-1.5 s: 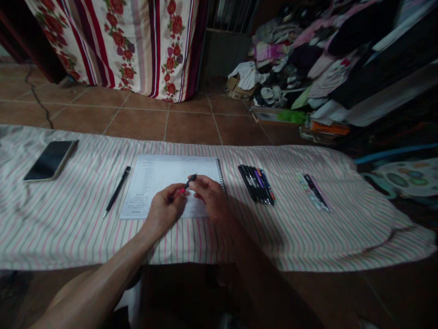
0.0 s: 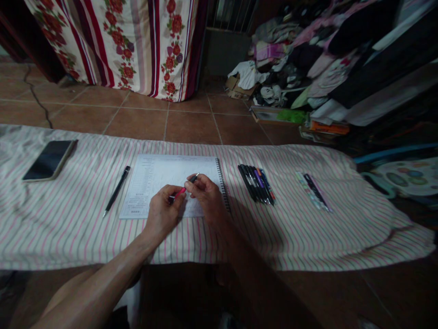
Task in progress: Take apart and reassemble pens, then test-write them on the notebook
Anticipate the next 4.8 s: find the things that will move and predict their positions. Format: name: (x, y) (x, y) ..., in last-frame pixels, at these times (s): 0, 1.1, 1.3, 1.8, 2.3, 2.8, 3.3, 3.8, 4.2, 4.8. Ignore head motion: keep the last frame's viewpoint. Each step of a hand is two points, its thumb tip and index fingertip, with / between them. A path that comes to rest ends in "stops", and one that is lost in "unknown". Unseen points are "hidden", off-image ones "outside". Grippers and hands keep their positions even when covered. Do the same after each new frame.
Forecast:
left hand: (183, 193)/(185, 194) (178, 197)/(183, 195) (180, 197)/(183, 196) (181, 197)/(184, 195) (179, 195)/(184, 194) (181, 197)/(185, 195) (183, 196)/(188, 183) (184, 196)/(187, 187) (187, 193)/(188, 187) (190, 194)/(186, 190)
right hand: (186, 183)/(188, 180) (188, 196)/(190, 191) (187, 195)/(187, 193) (188, 192)/(189, 192) (190, 192)/(189, 189) (189, 187)/(193, 195) (191, 181)/(198, 198) (193, 178)/(196, 195) (192, 182)/(187, 176) (192, 182)/(190, 182)

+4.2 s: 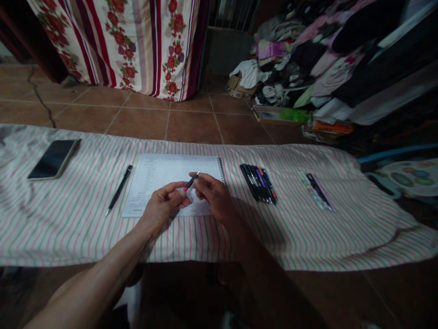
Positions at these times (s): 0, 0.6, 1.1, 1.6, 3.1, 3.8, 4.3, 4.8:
right hand: (194, 181)/(189, 176) (194, 182)/(192, 182) (191, 180)/(196, 187) (195, 178)/(191, 181) (194, 179)/(187, 176) (191, 179)/(190, 182) (189, 179)/(191, 184) (193, 181)/(186, 179)

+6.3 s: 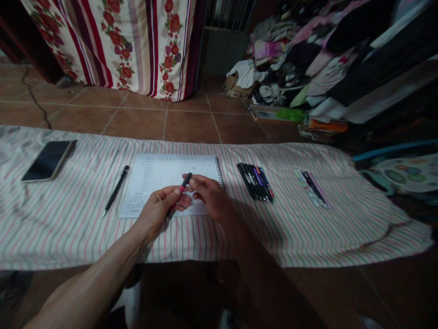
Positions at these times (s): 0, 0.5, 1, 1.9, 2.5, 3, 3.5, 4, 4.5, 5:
red pen with black grip: (179, 192) (178, 194) (180, 194) (180, 189) (179, 190) (175, 189) (175, 193) (175, 190) (159, 180) (160, 178)
left hand: (186, 189)/(190, 193) (184, 189)/(187, 196) (186, 192)/(187, 196) (185, 191)/(184, 192) (186, 192)/(185, 193) (182, 190)/(181, 192) (182, 191)/(182, 193) (178, 187)/(181, 187) (157, 177)/(159, 174) (159, 177)/(161, 175)
right hand: (190, 180)/(183, 178) (187, 182)/(183, 181) (186, 182)/(183, 183) (182, 181)/(179, 181) (181, 181)/(179, 184) (178, 178)/(174, 183) (181, 179)/(176, 180) (183, 176)/(178, 173) (178, 183)/(177, 188) (170, 199)/(170, 194)

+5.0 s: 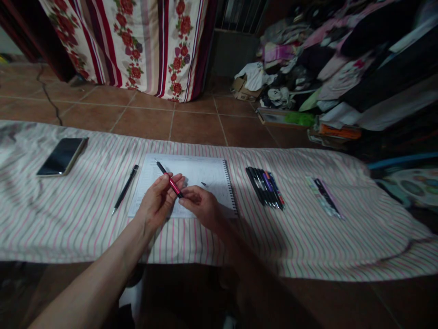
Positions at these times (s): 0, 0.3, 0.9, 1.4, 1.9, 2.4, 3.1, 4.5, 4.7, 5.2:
red pen with black grip: (170, 179) (170, 187) (187, 193) (189, 195) (181, 193) (180, 193) (183, 196) (191, 199) stops
small metal pen tip: (204, 185) (204, 185) (204, 185) (204, 185) (204, 185) (205, 180) (207, 174) (203, 184) stops
left hand: (168, 178)/(171, 176) (173, 180)/(175, 181) (197, 197)/(192, 196) (197, 200)/(191, 200) (190, 193)/(185, 194) (189, 193)/(186, 197) (192, 195)/(189, 200) (198, 200)/(195, 206) (198, 201)/(194, 205) (194, 200)/(192, 203)
right hand: (179, 201)/(179, 196) (188, 194)/(185, 196) (201, 181)/(197, 175) (203, 181)/(198, 179) (209, 179)/(206, 175) (204, 185)/(201, 185) (210, 176)/(205, 173) (204, 181)/(202, 180) stops

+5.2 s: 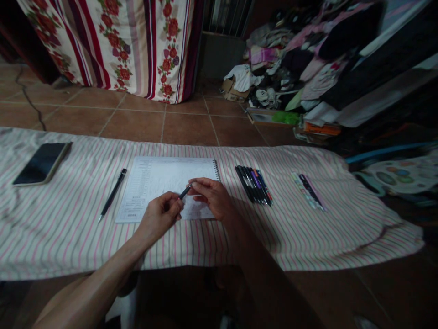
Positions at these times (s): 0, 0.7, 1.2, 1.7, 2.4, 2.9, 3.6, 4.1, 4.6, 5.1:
right hand: (191, 183)/(190, 183) (189, 185)/(189, 184) (189, 186)/(189, 183) (188, 186)/(188, 185) (187, 183)/(191, 192) (191, 181)/(187, 181) (188, 182)/(189, 187) (188, 183)/(186, 183) stops

